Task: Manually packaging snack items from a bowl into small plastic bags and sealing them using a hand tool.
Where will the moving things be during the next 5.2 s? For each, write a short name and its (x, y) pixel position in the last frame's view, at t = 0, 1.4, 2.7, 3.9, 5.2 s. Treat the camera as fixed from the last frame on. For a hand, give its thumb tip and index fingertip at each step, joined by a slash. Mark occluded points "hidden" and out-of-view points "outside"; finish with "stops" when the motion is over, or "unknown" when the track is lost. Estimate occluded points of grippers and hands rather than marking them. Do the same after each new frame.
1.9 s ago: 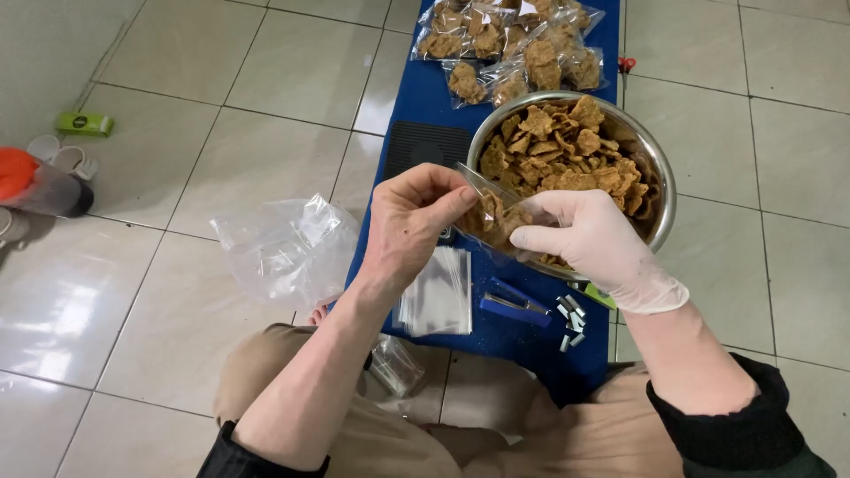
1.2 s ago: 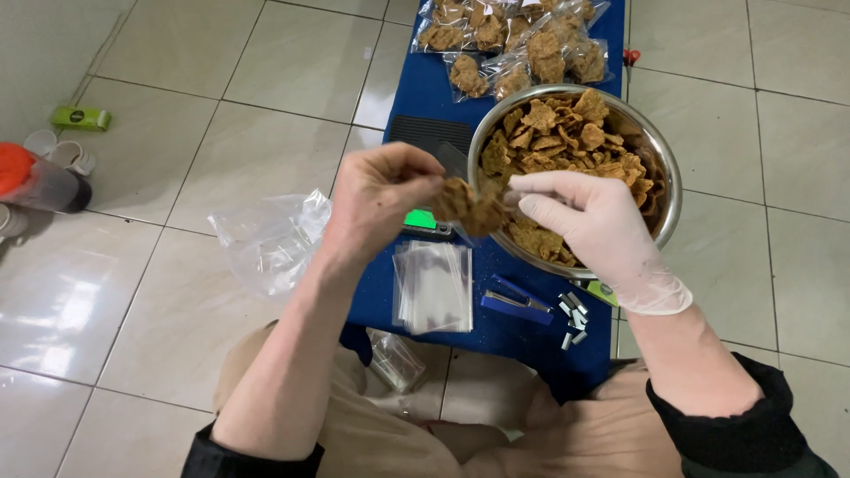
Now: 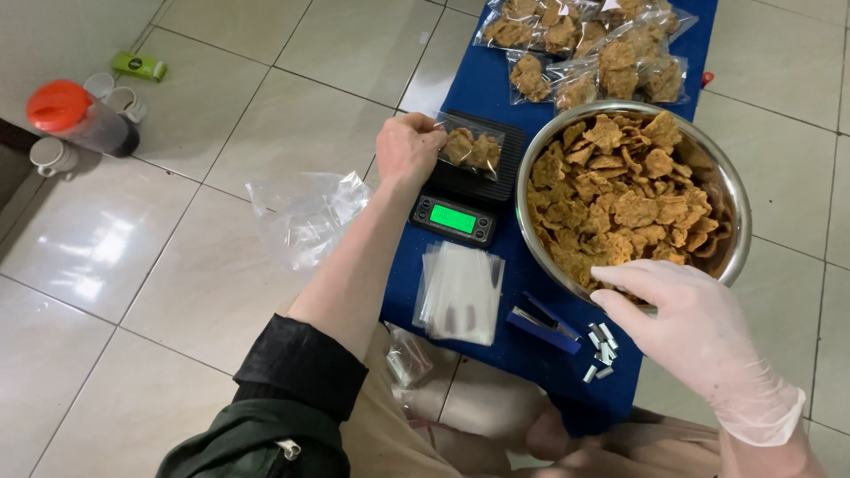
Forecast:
small clear bag filled with snacks: (470, 149) (466, 149) (585, 251) (590, 263) (611, 271)
left hand: (441, 138)/(442, 138) (424, 152)/(429, 148) (601, 265)/(596, 178) (613, 221)/(603, 216) (583, 219)/(600, 224)
right hand: (600, 295)/(594, 274) (611, 290)/(613, 272) (612, 225)/(616, 209) (617, 226)/(624, 213) (656, 249)/(665, 238)

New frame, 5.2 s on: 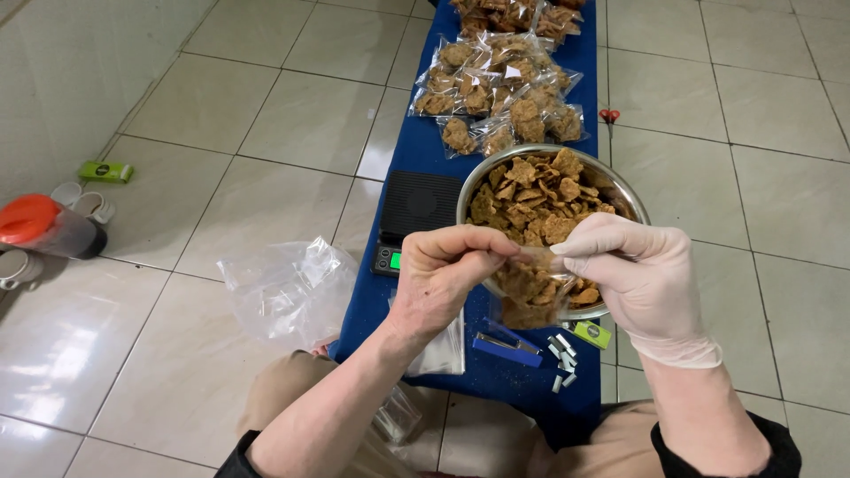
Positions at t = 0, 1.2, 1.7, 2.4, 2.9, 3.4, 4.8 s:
small clear bag filled with snacks: (531, 287) (522, 278) (525, 283) (524, 280) (530, 286) (533, 286) (425, 283)
left hand: (500, 249)/(512, 250) (516, 256)/(519, 225) (505, 247)/(515, 238) (493, 247)/(516, 246) (495, 256)/(519, 259) (512, 260)/(522, 236) (424, 250)/(432, 250)
right hand: (564, 264)/(565, 253) (547, 255)/(540, 247) (552, 245)/(548, 233) (569, 257)/(552, 253) (558, 256)/(559, 250) (548, 254)/(545, 255) (520, 339)/(503, 330)

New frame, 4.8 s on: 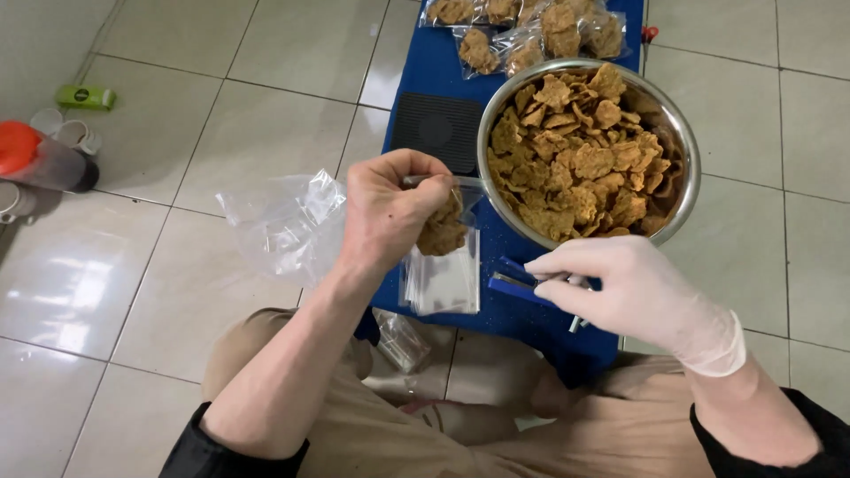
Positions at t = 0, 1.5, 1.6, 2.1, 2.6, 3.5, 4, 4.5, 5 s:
small clear bag filled with snacks: (442, 219) (515, 249) (515, 250) (511, 255) hidden hidden (496, 264) (499, 256) (506, 265)
blue stapler: (523, 284) (552, 266) (549, 267) (542, 271) (537, 275) (525, 272) (534, 268) (540, 269) (541, 270)
left hand: (441, 182)/(450, 182) (496, 244)/(508, 248) (495, 247)/(503, 253) (500, 256)/(499, 262) (502, 263)/(499, 267) (501, 257)/(505, 272) (495, 255)/(505, 253) (498, 247)/(510, 246) (500, 257)/(515, 259)
right hand: (545, 281)/(526, 272) (554, 272)/(548, 252) (550, 275)/(531, 250) (547, 277)/(526, 254) (544, 281)/(547, 266) (522, 290)/(543, 272) (531, 284)/(551, 266) (530, 281)/(543, 259) (528, 282)/(548, 265)

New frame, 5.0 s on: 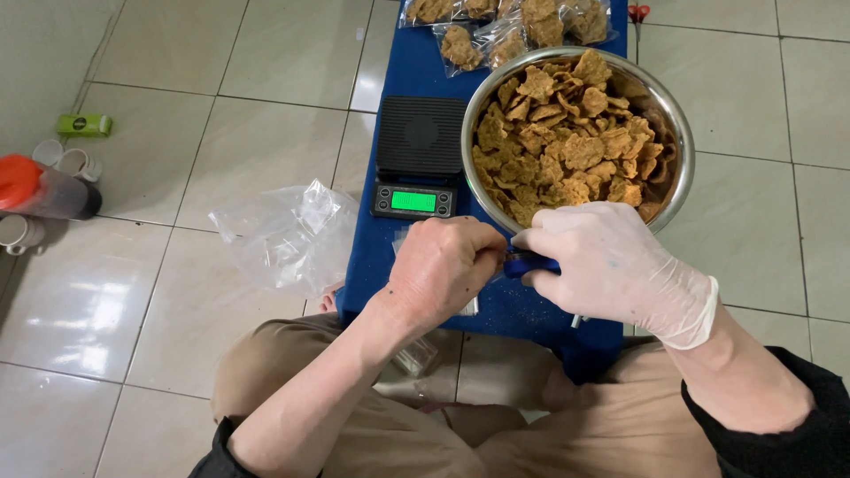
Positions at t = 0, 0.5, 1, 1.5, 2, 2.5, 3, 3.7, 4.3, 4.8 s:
small clear bag filled with snacks: (497, 260) (495, 261) (494, 262) (498, 262) (471, 234) (466, 215) (473, 197) (409, 94) (454, 36) (459, 49)
blue stapler: (531, 263) (528, 265) (531, 267) (539, 265) (568, 260) (517, 303) (513, 280) (527, 283) stops
left hand: (490, 252)/(505, 254) (494, 253)/(510, 256) (507, 278)/(515, 254) (512, 278)/(514, 236) (481, 246)/(489, 227) (468, 217)/(476, 194) (481, 227)/(479, 180) (415, 118)/(402, 80) (465, 44)/(447, 8) (417, 136)/(418, 141)
right hand: (520, 276)/(540, 257) (523, 276)/(539, 260) (535, 270)/(553, 264) (541, 265)/(555, 262) (555, 274)/(535, 226) (527, 314)/(517, 272) (516, 295)/(517, 240) (511, 348)/(505, 306) (518, 336)/(525, 329) (524, 362)/(526, 327)

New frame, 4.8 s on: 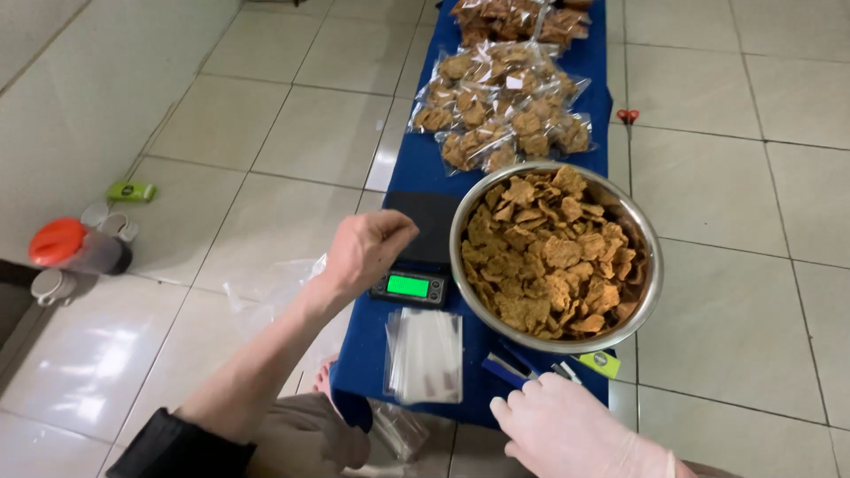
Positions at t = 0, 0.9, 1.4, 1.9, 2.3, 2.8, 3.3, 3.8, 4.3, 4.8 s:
small clear plastic bag: hidden (429, 349) (429, 353) (431, 355) (425, 364) (438, 348) (457, 324) (467, 321) (466, 343) (440, 328)
left hand: (414, 229)/(415, 233) (426, 383)/(417, 388) (417, 374)/(421, 384) (422, 359)/(424, 366) (413, 365)/(420, 369) (446, 357)/(441, 351) (481, 327)/(467, 331) (476, 329)/(459, 345) (458, 331)/(444, 352) (439, 317)/(427, 336)
right hand: (509, 453)/(513, 415) (515, 456)/(527, 437) (516, 456)/(524, 430) (517, 453)/(526, 432) (495, 396)/(495, 343) (507, 334)/(500, 310) (466, 355)/(474, 334) (496, 327)/(477, 324) (478, 343)/(463, 331) (563, 252)/(566, 236)

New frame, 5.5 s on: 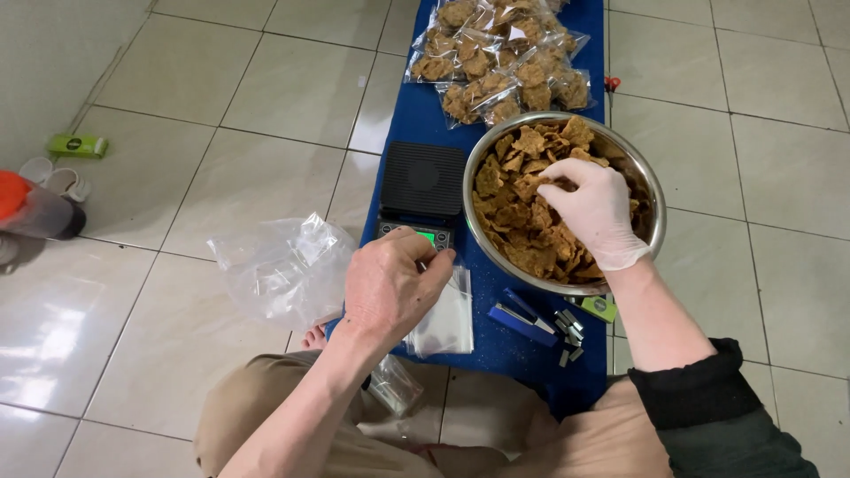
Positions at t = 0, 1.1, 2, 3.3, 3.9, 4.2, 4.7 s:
small clear plastic bag: (445, 270) (469, 253) (489, 265) (504, 269) (525, 251) (508, 218) (486, 192)
golden snack chip: (550, 190) (499, 235) (514, 241) (521, 237) (513, 241) (495, 216) (476, 204)
left hand: (447, 256)/(433, 272) (456, 228)/(456, 245) (493, 254)/(489, 209) (520, 265)/(529, 232) (520, 260)/(521, 231) (503, 240)/(506, 207) (492, 221)/(484, 191)
right hand: (538, 190)/(540, 176) (505, 233)/(511, 219) (519, 235)/(509, 213) (547, 240)/(536, 222) (567, 215)/(553, 197) (588, 165)/(583, 147) (534, 212)/(528, 210)

